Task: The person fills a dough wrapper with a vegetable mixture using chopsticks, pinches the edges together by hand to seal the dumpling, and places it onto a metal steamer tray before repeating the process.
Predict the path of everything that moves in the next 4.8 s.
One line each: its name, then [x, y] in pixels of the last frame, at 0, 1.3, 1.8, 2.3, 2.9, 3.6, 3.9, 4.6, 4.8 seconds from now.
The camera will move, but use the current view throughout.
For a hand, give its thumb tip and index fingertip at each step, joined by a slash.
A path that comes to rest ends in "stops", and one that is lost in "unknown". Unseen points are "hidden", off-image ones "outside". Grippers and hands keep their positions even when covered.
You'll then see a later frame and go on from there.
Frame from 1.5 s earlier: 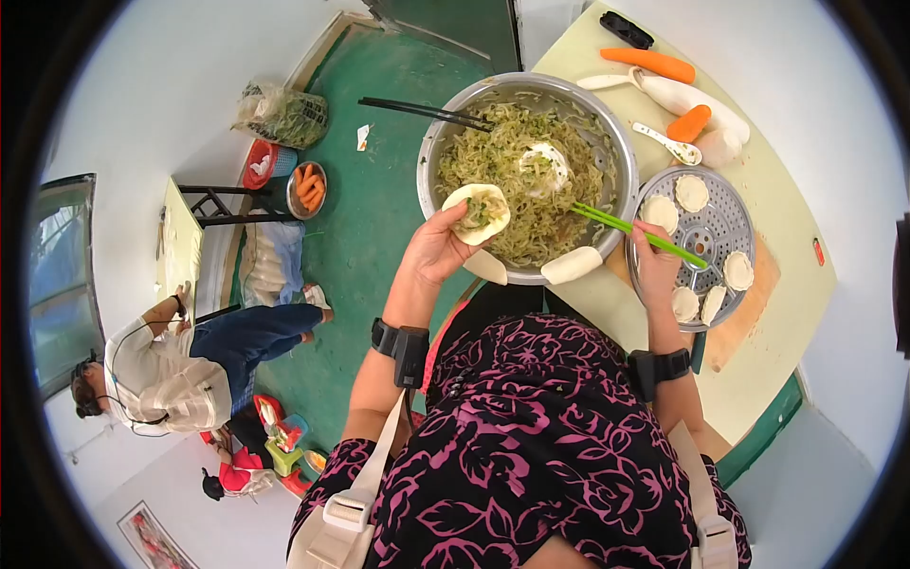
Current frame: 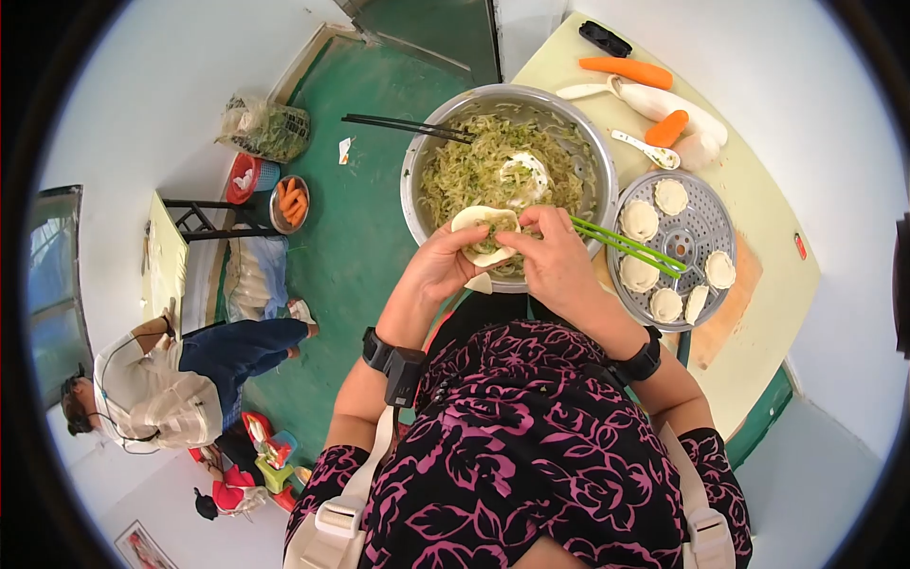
white dough dumpling wrapper with filling: [486, 235] [483, 237] [492, 243] [491, 246] [496, 245] [498, 241] [502, 242] stops
left hand: [482, 225]/[497, 208] [477, 230]/[492, 217] [489, 239]/[505, 222] [492, 239]/[508, 222] [505, 245]/[513, 225] [489, 229]/[512, 221] [494, 227]/[513, 218] [509, 241]/[522, 221] [497, 234]/[522, 223]
right hand: [530, 250]/[507, 236] [520, 246]/[520, 227] [519, 259]/[513, 228] [527, 253]/[528, 236] [519, 264]/[517, 225] [532, 256]/[533, 239] [522, 267]/[522, 213] [522, 262]/[521, 231] [525, 256]/[522, 234]

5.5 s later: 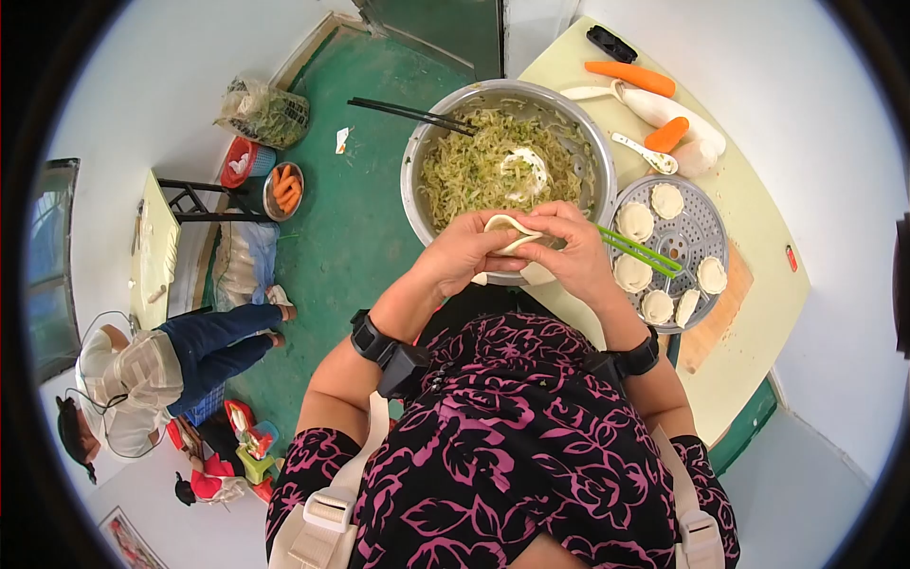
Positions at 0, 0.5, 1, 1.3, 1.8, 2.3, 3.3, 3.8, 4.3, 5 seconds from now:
white dough dumpling wrapper with filling: [508, 233] [513, 233] [515, 227] [512, 228] [518, 223] [514, 202] [517, 213] stops
left hand: [517, 232]/[531, 221] [509, 226]/[528, 216] [510, 225]/[526, 211] [513, 228]/[528, 217] [501, 227]/[513, 203] [533, 225]/[531, 190] [528, 232]/[532, 195] stops
right hand: [525, 252]/[521, 220] [531, 245]/[534, 225] [527, 243]/[527, 208] [524, 242]/[519, 213] [534, 233]/[532, 215] [533, 213]/[542, 183] [520, 232]/[532, 196] [522, 230]/[530, 213] [525, 220]/[530, 204] [519, 220]/[524, 196]

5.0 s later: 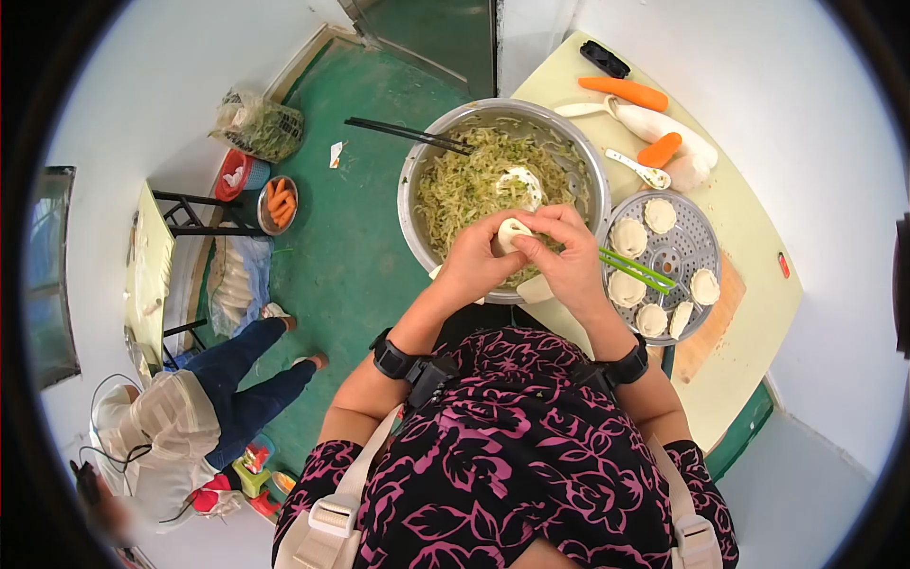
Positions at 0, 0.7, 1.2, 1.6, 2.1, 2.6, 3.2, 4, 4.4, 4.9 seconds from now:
white dough dumpling wrapper with filling: [513, 235] [517, 241] [518, 239] [511, 232] [508, 227] [538, 242] [556, 256] [516, 210] [523, 206] [524, 205]
left hand: [527, 253]/[529, 221] [522, 261]/[530, 229] [527, 260]/[530, 229] [528, 250]/[522, 219] [513, 245]/[513, 225] [553, 243]/[554, 225] [557, 242]/[563, 225] [518, 203]/[523, 191] [522, 198]/[527, 189] [519, 203]/[520, 195]
right hand: [518, 245]/[522, 221] [513, 248]/[516, 228] [512, 242]/[517, 223] [534, 213]/[532, 208] [518, 230]/[531, 234] [550, 231]/[562, 235] [569, 242]/[578, 245] [541, 194]/[543, 212] [553, 190]/[548, 220] [550, 188]/[550, 211]

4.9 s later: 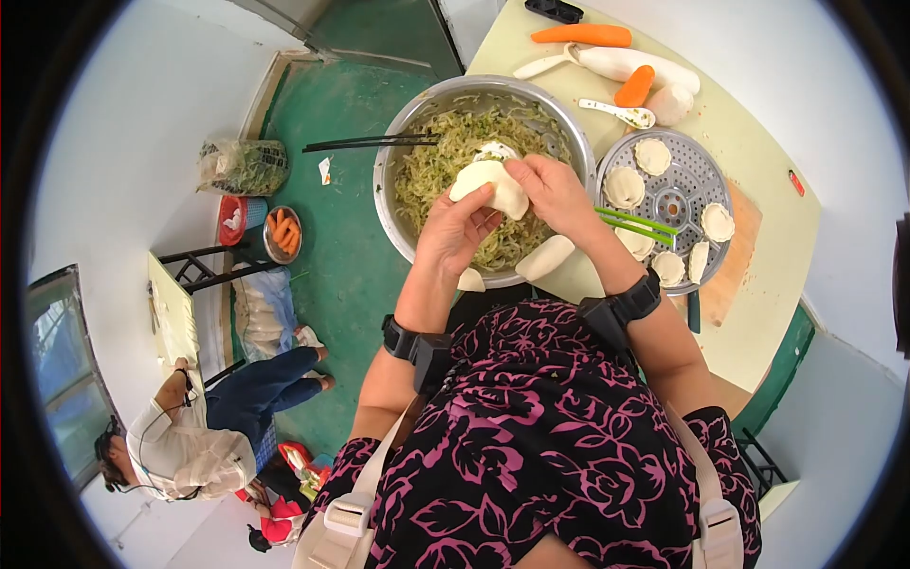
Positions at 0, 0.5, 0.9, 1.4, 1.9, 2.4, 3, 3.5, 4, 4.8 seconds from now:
left hand: [484, 185]/[485, 176] [475, 183]/[477, 176] [465, 179]/[473, 174] [471, 184]/[473, 174] [470, 187]/[471, 175] [468, 180]/[478, 173] [480, 187]/[478, 170] [475, 182]/[476, 166] [481, 184]/[487, 169] [471, 172]/[481, 163]
right hand: [511, 162]/[522, 184] [514, 167]/[523, 187] [511, 169]/[517, 197] [514, 169]/[512, 197] [505, 181]/[508, 202] [520, 181]/[522, 205] [515, 180]/[524, 201] [516, 188]/[520, 209] [521, 186]/[528, 199] [525, 194]/[536, 204]

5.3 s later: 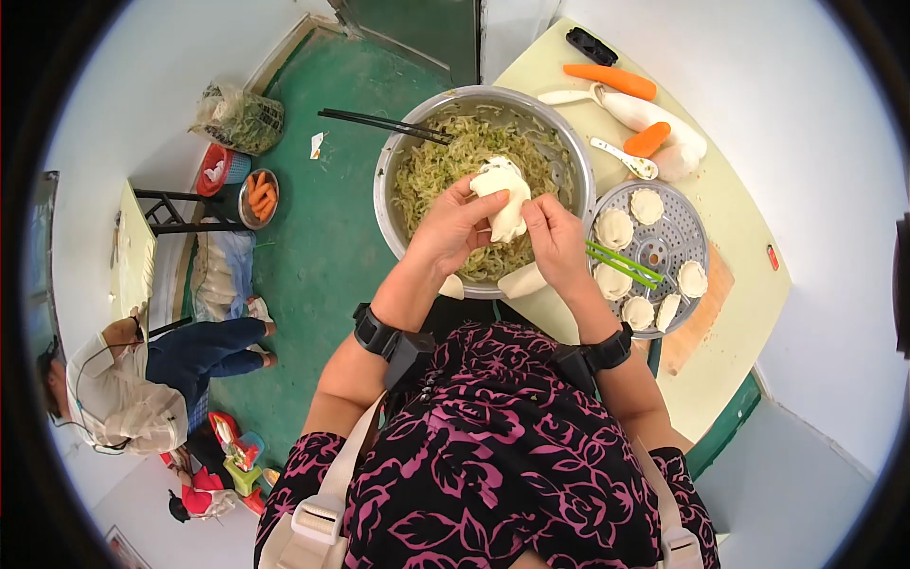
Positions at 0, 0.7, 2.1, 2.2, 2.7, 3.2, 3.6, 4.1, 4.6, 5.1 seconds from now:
white dough dumpling wrapper with filling: [502, 198] [504, 205] [504, 217] [505, 216] [496, 225] [498, 231] [498, 224] [496, 241] [496, 237] [493, 253]
left hand: [503, 193]/[504, 178] [502, 197]/[510, 188] [507, 200]/[507, 191] [507, 201]/[509, 191] [498, 204]/[509, 200] [508, 214]/[512, 204] [501, 201]/[504, 199] [509, 221]/[512, 222] [506, 211]/[513, 214] [508, 231]/[517, 231]
right hand: [524, 204]/[531, 219] [531, 212]/[538, 222] [524, 215]/[536, 230] [524, 214]/[535, 231] [528, 224]/[538, 236] [517, 227]/[528, 241] [534, 225]/[529, 235] [523, 229]/[532, 241] [546, 223]/[542, 231] [520, 236]/[531, 246]

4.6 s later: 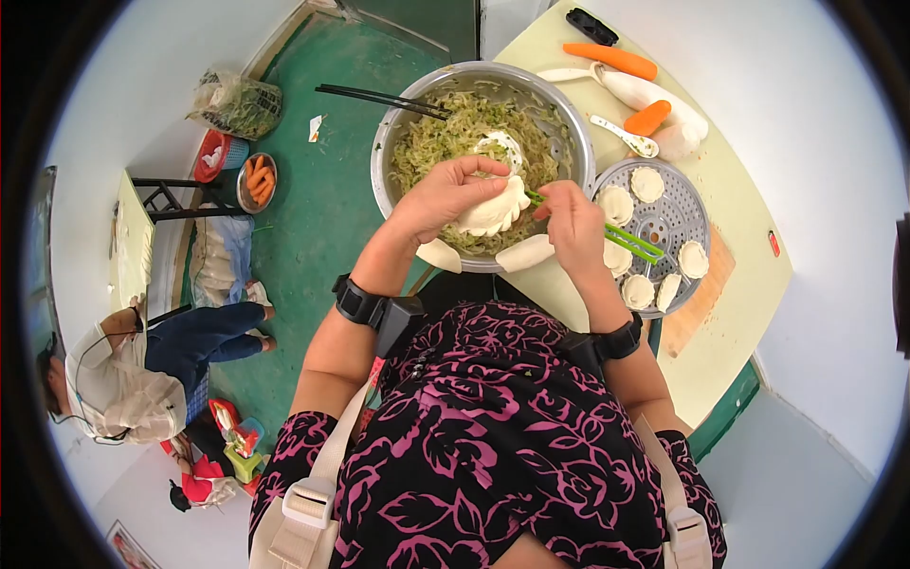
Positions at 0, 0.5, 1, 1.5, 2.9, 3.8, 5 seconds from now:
white dough dumpling wrapper with filling: [493, 206] [490, 222] [494, 218] [485, 233] [497, 198] [544, 200] [696, 218]
left hand: [504, 179]/[511, 183] [506, 200]/[515, 200] [503, 199]/[510, 198] [505, 210]/[507, 216] [490, 163]/[509, 172] [537, 199]/[542, 179] [492, 213]/[495, 201]
right hand: [545, 192]/[541, 201] [518, 205]/[529, 216] [530, 206]/[533, 216] [515, 220]/[522, 222] [525, 174]/[527, 171] [538, 220]/[535, 196] [695, 226]/[695, 208]

